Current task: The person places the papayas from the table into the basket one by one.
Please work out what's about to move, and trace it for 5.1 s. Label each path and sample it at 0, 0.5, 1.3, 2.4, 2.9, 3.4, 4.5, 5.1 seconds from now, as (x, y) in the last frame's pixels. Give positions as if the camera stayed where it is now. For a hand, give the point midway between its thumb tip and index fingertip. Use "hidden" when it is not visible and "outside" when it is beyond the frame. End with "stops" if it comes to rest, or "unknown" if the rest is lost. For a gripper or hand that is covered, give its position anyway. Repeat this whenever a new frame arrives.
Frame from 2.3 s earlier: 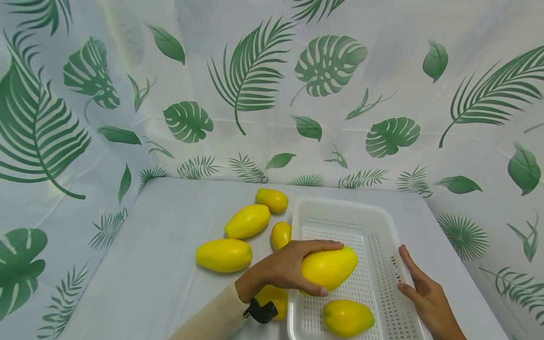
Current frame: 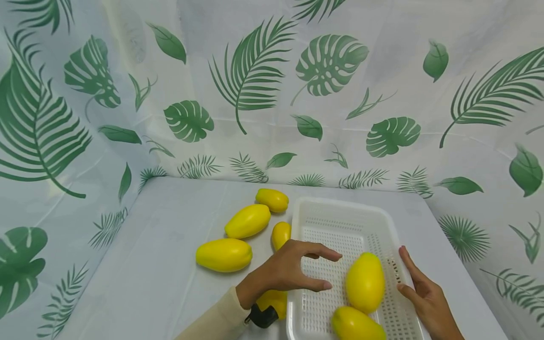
left hand: (344, 270) (334, 261) (307, 247) (272, 236) (263, 234) (253, 232) (243, 241) (243, 247)

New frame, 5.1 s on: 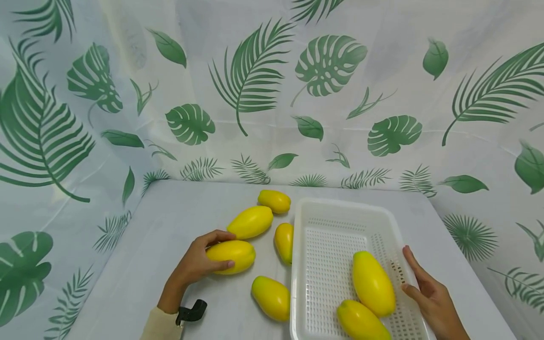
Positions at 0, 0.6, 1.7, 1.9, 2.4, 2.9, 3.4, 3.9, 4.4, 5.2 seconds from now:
large yellow papaya: (229, 257) (231, 263) (234, 255) (236, 254) (245, 253) (261, 257) (273, 259) (286, 263) (299, 267) (315, 272)
left hand: (245, 248) (247, 256) (249, 249) (250, 248) (260, 248) (274, 252) (287, 255) (301, 259) (313, 264) (329, 270)

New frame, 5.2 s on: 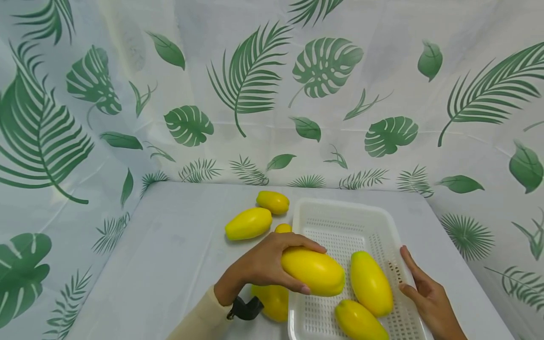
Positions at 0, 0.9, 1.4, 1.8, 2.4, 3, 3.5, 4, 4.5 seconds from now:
large yellow papaya: (313, 271) (329, 277) (339, 286) (341, 291) (330, 274) stops
left hand: (327, 269) (343, 275) (353, 284) (354, 290) (345, 279) (328, 273) (313, 269) (300, 268) (291, 271)

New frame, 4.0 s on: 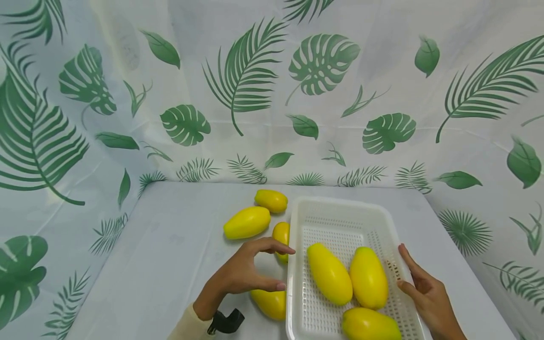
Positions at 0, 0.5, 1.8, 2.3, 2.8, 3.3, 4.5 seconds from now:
green-tipped yellow papaya: (269, 298) (269, 298) (269, 298) (269, 296) (270, 298) (264, 293) (257, 279)
left hand: (298, 267) (289, 270) (284, 287) (286, 290) (289, 295) (280, 289) (272, 274)

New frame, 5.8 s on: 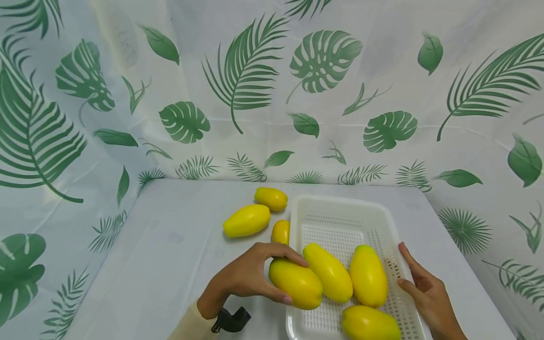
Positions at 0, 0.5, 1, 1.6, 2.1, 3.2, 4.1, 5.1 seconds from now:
green-tipped yellow papaya: (296, 283) (309, 290) (319, 302) (313, 303) stops
left hand: (309, 281) (323, 289) (332, 301) (329, 294) (313, 271) (286, 234) (273, 220) (267, 216)

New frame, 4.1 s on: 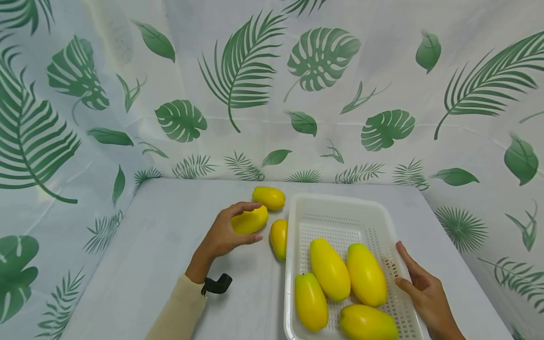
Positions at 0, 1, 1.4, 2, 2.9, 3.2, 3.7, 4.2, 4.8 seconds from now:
large yellow papaya: (246, 220) (246, 219) (246, 217) (251, 227) (248, 221) (251, 218) (258, 214) (265, 212) (274, 210)
left hand: (271, 220) (265, 215) (263, 215) (266, 224) (263, 218) (265, 215) (272, 212) (279, 209) (288, 208)

